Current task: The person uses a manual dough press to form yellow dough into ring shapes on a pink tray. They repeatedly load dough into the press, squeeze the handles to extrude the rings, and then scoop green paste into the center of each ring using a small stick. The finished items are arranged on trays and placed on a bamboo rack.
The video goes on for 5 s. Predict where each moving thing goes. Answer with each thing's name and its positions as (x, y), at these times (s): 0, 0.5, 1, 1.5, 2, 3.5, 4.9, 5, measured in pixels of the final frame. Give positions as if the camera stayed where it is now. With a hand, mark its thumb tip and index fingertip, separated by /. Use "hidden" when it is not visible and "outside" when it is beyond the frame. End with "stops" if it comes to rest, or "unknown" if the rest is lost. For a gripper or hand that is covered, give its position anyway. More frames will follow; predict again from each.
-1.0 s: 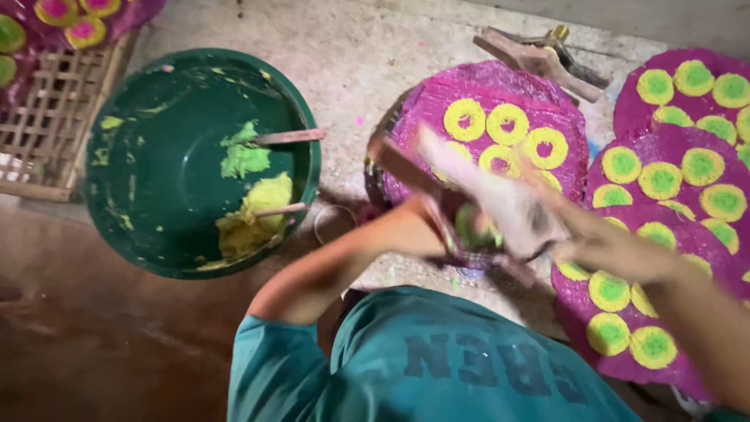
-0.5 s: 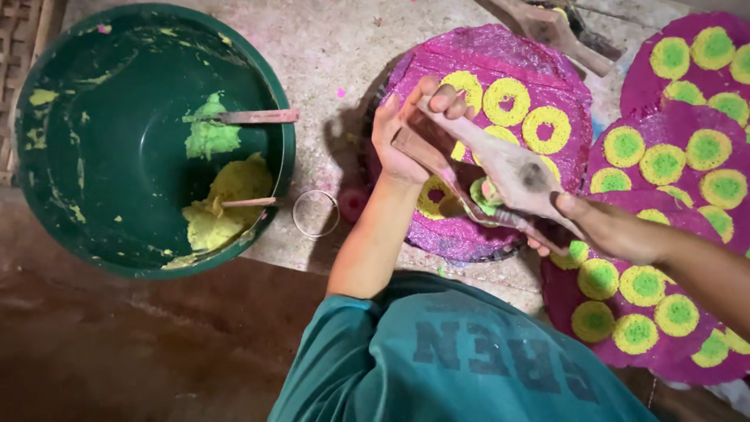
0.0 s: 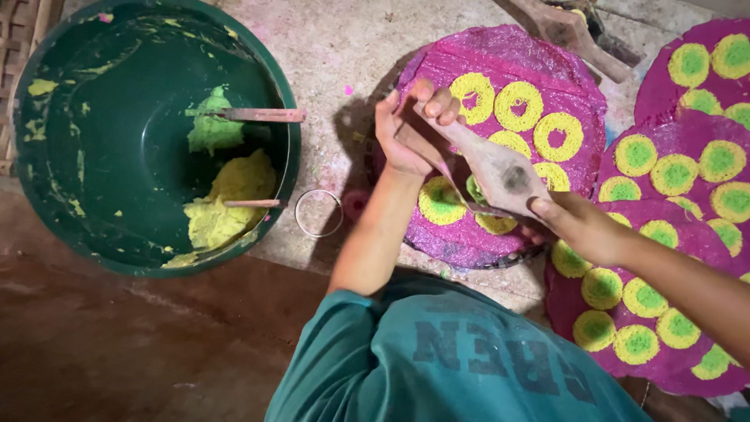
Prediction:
wooden dough press with green dough: (495, 173) (511, 136) (512, 131) (513, 101) (561, 110) (528, 148) (563, 171) (563, 168)
left hand: (391, 90)/(421, 98) (424, 42)/(449, 40) (433, 15)/(461, 18) outside outside (487, 55)/(504, 74) (530, 92)/(543, 106) (534, 87)/(548, 102)
right hand: (537, 203)/(526, 225) (556, 171)/(550, 192) (566, 156)/(535, 170) (562, 119)/(555, 153) (629, 134)/(592, 170) (590, 198)/(576, 203) (635, 226)/(625, 227) (634, 221)/(628, 218)

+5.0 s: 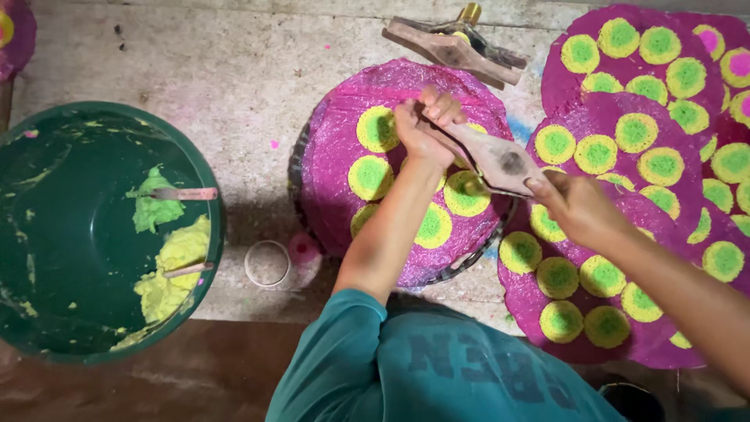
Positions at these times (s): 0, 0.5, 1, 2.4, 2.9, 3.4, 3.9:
wooden dough press with green dough: (495, 162) (493, 129) (450, 113) outside stops
left hand: (412, 95)/(427, 104) (412, 52)/(426, 63) (362, 36)/(386, 48) (439, 318)/(448, 315) (647, 404)/(651, 403) (686, 349)/(695, 344) (654, 316)/(661, 303)
right hand: (531, 182)/(535, 183) (529, 150)/(533, 153) (485, 135)/(489, 137) outside outside/(684, 419) outside outside

